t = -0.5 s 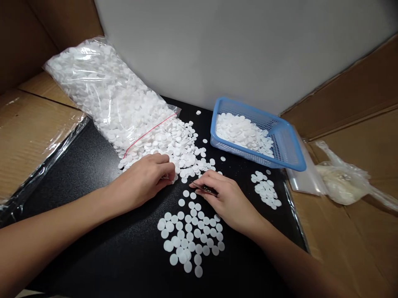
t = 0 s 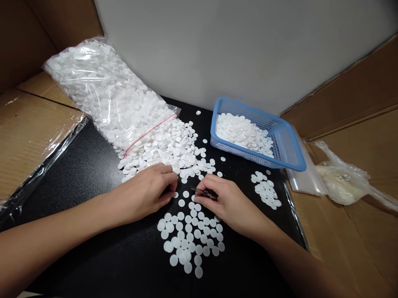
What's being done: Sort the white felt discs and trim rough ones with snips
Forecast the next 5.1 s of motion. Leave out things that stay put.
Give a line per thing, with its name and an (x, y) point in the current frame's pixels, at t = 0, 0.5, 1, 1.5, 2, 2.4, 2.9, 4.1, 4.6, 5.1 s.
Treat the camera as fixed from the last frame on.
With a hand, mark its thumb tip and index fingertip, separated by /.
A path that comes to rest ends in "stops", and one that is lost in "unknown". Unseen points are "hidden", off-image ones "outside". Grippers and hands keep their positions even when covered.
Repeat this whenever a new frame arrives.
small dark metal snips: (207, 193) (207, 189) (205, 188) (203, 197) (203, 209) (194, 181) (208, 189) (211, 182) (213, 183) (213, 187)
left hand: (171, 193)/(170, 195) (173, 187)/(175, 191) (175, 191)/(175, 198) (167, 174)/(174, 179) (169, 199)/(183, 209) (167, 220)/(181, 231) (172, 187)/(177, 185) (178, 195)/(176, 201) (186, 186)/(182, 190) (182, 190)/(181, 195)
right hand: (196, 196)/(199, 201) (199, 189)/(194, 193) (198, 187)/(188, 190) (197, 194)/(185, 201) (198, 205)/(189, 218) (191, 181)/(182, 177) (195, 195)/(195, 191) (205, 184)/(200, 188) (204, 182)/(201, 187) (202, 186)/(199, 191)

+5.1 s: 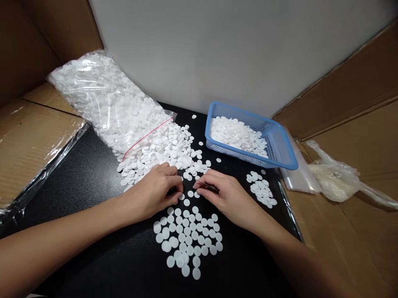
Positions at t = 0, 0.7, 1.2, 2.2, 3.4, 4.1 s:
small dark metal snips: (208, 187) (205, 189) (206, 193) (193, 188) (192, 191) (192, 194)
left hand: (179, 191)/(179, 196) (175, 184)/(183, 187) (191, 198)/(190, 195) (188, 186)/(191, 188) (195, 188)/(193, 191) (193, 191)/(194, 194)
right hand: (198, 187)/(196, 192) (192, 193)/(193, 194) (190, 194)/(192, 196) (200, 190)/(187, 174) (201, 192)/(186, 178) (200, 194)/(186, 181)

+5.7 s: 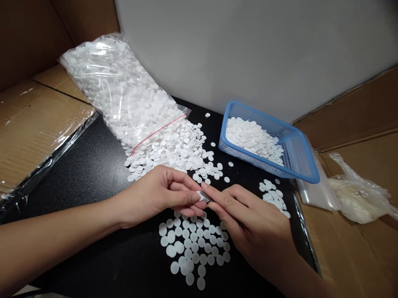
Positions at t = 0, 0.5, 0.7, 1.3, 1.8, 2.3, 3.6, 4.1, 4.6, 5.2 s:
small dark metal snips: (205, 197) (206, 199) (211, 193) (239, 178) (223, 192) (225, 183) (215, 189) (211, 182) (212, 198) (222, 203)
white felt disc: (200, 196) (200, 196) (200, 197) (191, 198) (191, 198) hidden hidden hidden hidden hidden
left hand: (204, 195)/(206, 197) (205, 197)/(206, 199) (205, 199)/(207, 201) (196, 187)/(192, 195) (185, 193)/(187, 202) (191, 220)/(206, 234) (185, 190)/(185, 196) (178, 186)/(184, 190) (179, 181)/(184, 190) (182, 187)/(198, 188)
right hand: (215, 200)/(201, 184) (216, 200)/(201, 185) (218, 194)/(205, 180) (232, 176)/(231, 185) (213, 191)/(204, 196) (212, 179)/(208, 180) (202, 193)/(206, 197) (203, 181)/(195, 180) (203, 195)/(203, 202) (209, 200)/(209, 208)

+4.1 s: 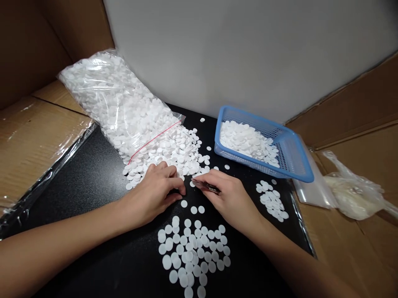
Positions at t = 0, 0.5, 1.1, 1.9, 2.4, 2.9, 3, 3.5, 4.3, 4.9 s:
small dark metal snips: (208, 186) (209, 202) (219, 207) (219, 193) (205, 201) (203, 204) (202, 204) (202, 205) (225, 183) (221, 199)
white felt disc: hidden hidden (192, 202) (194, 195) (194, 198) (197, 203) (197, 204) (197, 205) (190, 193) (187, 206)
left hand: (176, 193)/(182, 196) (177, 187)/(182, 196) (179, 193)/(195, 193) (200, 197)/(198, 179) (202, 200)/(194, 178) (202, 204)/(198, 183) (202, 204)/(198, 183) (202, 205)/(198, 185) (195, 193)/(195, 183) (186, 200)/(193, 209)
right hand: (200, 186)/(192, 186) (200, 200)/(200, 207) (207, 205)/(207, 213) (218, 198)/(205, 181) (212, 205)/(198, 183) (208, 207)/(194, 189) (208, 208)/(194, 190) (208, 208)/(196, 190) (228, 186)/(215, 172) (215, 200)/(205, 206)

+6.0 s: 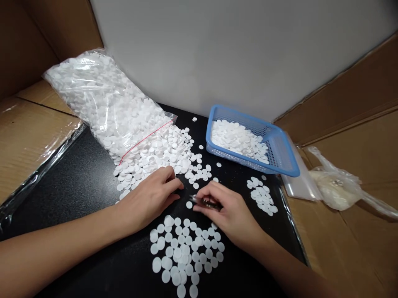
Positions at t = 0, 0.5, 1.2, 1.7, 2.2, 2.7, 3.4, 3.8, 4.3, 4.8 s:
small dark metal snips: (208, 203) (213, 193) (221, 188) (216, 191) (213, 199) (220, 196) (216, 239) (213, 244) (215, 242) (216, 240)
white felt disc: hidden hidden hidden hidden hidden (199, 211) (197, 210) (195, 211) (188, 206) (188, 205)
left hand: (176, 191)/(182, 191) (189, 202)/(191, 199) (189, 202)/(187, 201) (183, 198)/(184, 204) (186, 203)/(187, 204) (178, 195)/(181, 205) (197, 204)/(201, 202) (199, 209)/(198, 203) (196, 198)/(195, 198) (197, 203)/(196, 199)
right hand: (198, 201)/(200, 204) (205, 191)/(199, 195) (210, 190)/(207, 194) (211, 187)/(205, 190) (200, 204)/(203, 208) (207, 197)/(204, 202) (206, 213)/(199, 218) (206, 218)/(196, 219) (207, 216)/(191, 213) (207, 214)/(195, 214)

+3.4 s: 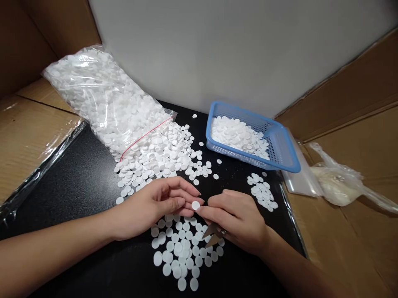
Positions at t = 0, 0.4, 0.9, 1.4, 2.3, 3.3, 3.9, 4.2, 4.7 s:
small dark metal snips: (215, 233) (211, 238) (214, 236) (215, 234) (196, 193) (194, 195) (195, 195) (218, 170) (208, 183)
white felt disc: (196, 205) (194, 206) (187, 201) (188, 200) (185, 191) (187, 195) (186, 196) (185, 211) hidden
left hand: (196, 199)/(200, 198) (198, 204)/(197, 198) (195, 193)/(194, 194) (196, 198)/(195, 194) (190, 188)/(189, 191) (197, 192)/(194, 197) (199, 195)/(193, 198) (191, 209)/(189, 217) (190, 230)/(203, 222)
right hand: (205, 208)/(199, 213) (205, 213)/(195, 214) (206, 211)/(190, 208) (206, 209)/(194, 209) (203, 197)/(191, 177) (200, 199)/(189, 182) (202, 197)/(189, 184) (218, 175)/(210, 163) (201, 182)/(198, 182)

